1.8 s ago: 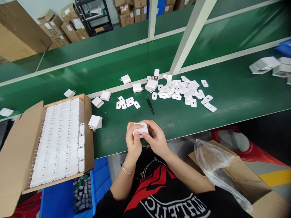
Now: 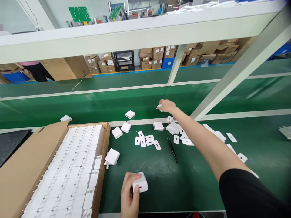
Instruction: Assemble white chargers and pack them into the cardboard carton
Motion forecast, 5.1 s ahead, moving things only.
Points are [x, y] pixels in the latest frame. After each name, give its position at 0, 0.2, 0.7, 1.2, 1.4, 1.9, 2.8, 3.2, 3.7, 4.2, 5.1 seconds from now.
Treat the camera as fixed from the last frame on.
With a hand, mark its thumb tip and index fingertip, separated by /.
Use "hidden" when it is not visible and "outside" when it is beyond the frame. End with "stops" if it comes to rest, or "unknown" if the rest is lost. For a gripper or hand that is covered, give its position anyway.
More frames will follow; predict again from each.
white charger: [140, 182] [140, 182] [141, 183] [148, 186] [160, 194] [159, 194] [110, 157] [100, 139] hidden hidden hidden
white charger: [130, 114] [134, 114] [144, 121] [150, 130] [150, 130] [150, 130] [150, 130] [150, 130] [150, 130] [161, 140] [186, 193]
white charger end cap: hidden hidden hidden hidden hidden hidden hidden hidden hidden [188, 168] [194, 200]
left hand: [136, 184]/[141, 179] [137, 183]/[142, 178] [139, 183]/[143, 179] [144, 189]/[150, 180] [155, 197]/[161, 186] [155, 198]/[162, 189] [115, 159]/[106, 149] [104, 145]/[100, 145] [151, 135]/[142, 125] [162, 149]/[159, 132] [193, 208]/[186, 176]
right hand: [158, 110]/[159, 106] [137, 115]/[139, 109] [144, 125]/[142, 120] [156, 185]/[150, 175] [164, 190]/[158, 181] [163, 196]/[157, 185] [165, 187]/[166, 171] [166, 187]/[162, 178] [190, 152]/[190, 142] [194, 174]/[189, 171] [199, 212]/[202, 210]

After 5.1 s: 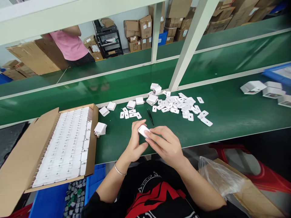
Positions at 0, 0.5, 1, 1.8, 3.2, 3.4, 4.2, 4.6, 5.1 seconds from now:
white charger: [131, 105] [131, 105] [131, 105] [131, 105] [131, 105] [131, 105] [137, 122] [142, 125] [146, 128]
white charger end cap: hidden hidden hidden hidden hidden [162, 114] [168, 123] [164, 122] [147, 128]
left hand: [147, 138]/[146, 122] [140, 131]/[144, 127] [140, 130]/[147, 133] [148, 139]/[140, 123] [105, 106]/[100, 103] [133, 108]/[126, 105] [146, 123]/[135, 116] [150, 128]/[141, 120] [142, 130]/[147, 120]
right hand: [150, 139]/[144, 132] [148, 131]/[143, 134] [144, 134]/[144, 135] [146, 136]/[143, 127] [158, 120]/[158, 114] [160, 120]/[160, 116] [175, 125]/[172, 123] [165, 124]/[166, 122] [151, 132]/[146, 125]

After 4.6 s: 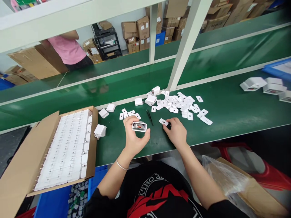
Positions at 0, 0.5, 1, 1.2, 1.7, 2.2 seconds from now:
white charger: [140, 127] [144, 129] [143, 131] [145, 129] [143, 129] [136, 135]
white charger end cap: [163, 122] [145, 129] [143, 133] [145, 131] hidden hidden
left hand: [148, 129]/[139, 121] [140, 131]/[145, 121] [138, 132]/[145, 124] [139, 130]/[147, 124] [137, 133]/[138, 121] [135, 142]/[136, 127]
right hand: [164, 124]/[166, 122] [149, 133]/[144, 126] [146, 129]/[142, 126] [147, 129]/[145, 123] [142, 136]/[143, 123] [136, 142]/[137, 129]

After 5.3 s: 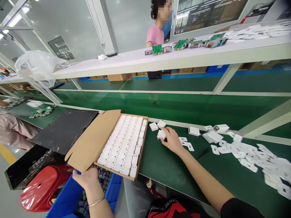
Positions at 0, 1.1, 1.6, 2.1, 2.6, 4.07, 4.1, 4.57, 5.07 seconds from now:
flat cardboard carton: [116, 144] [121, 144] [113, 151] [105, 143] [106, 142] [113, 144] [113, 144] [110, 147] [112, 153]
left hand: [78, 166]/[82, 157] [89, 159]/[85, 155] unknown
right hand: [164, 139]/[162, 129] [137, 120]/[143, 123] [139, 124]/[139, 117] [128, 108]/[131, 110] [129, 116]/[130, 115] [132, 122]/[130, 118] [132, 122]/[130, 117] [130, 123]/[129, 115] [141, 139]/[138, 131]

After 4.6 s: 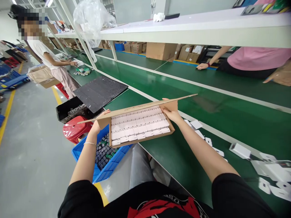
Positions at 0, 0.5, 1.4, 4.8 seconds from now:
flat cardboard carton: [139, 123] [140, 130] [138, 128] [135, 126]
left hand: [106, 113]/[110, 112] [107, 131]/[113, 132] unknown
right hand: [163, 108]/[163, 99] [172, 129]/[169, 120] [155, 112]/[163, 109] [158, 118]/[165, 113]

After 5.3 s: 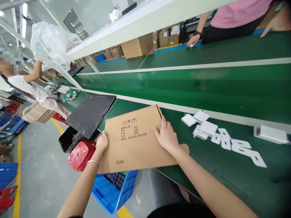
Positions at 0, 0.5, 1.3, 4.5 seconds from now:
flat cardboard carton: [135, 139] [134, 131] [131, 133] [128, 129]
right hand: [156, 127]/[163, 116] [153, 126]/[165, 117] [165, 120]/[169, 123] [163, 130]/[166, 133]

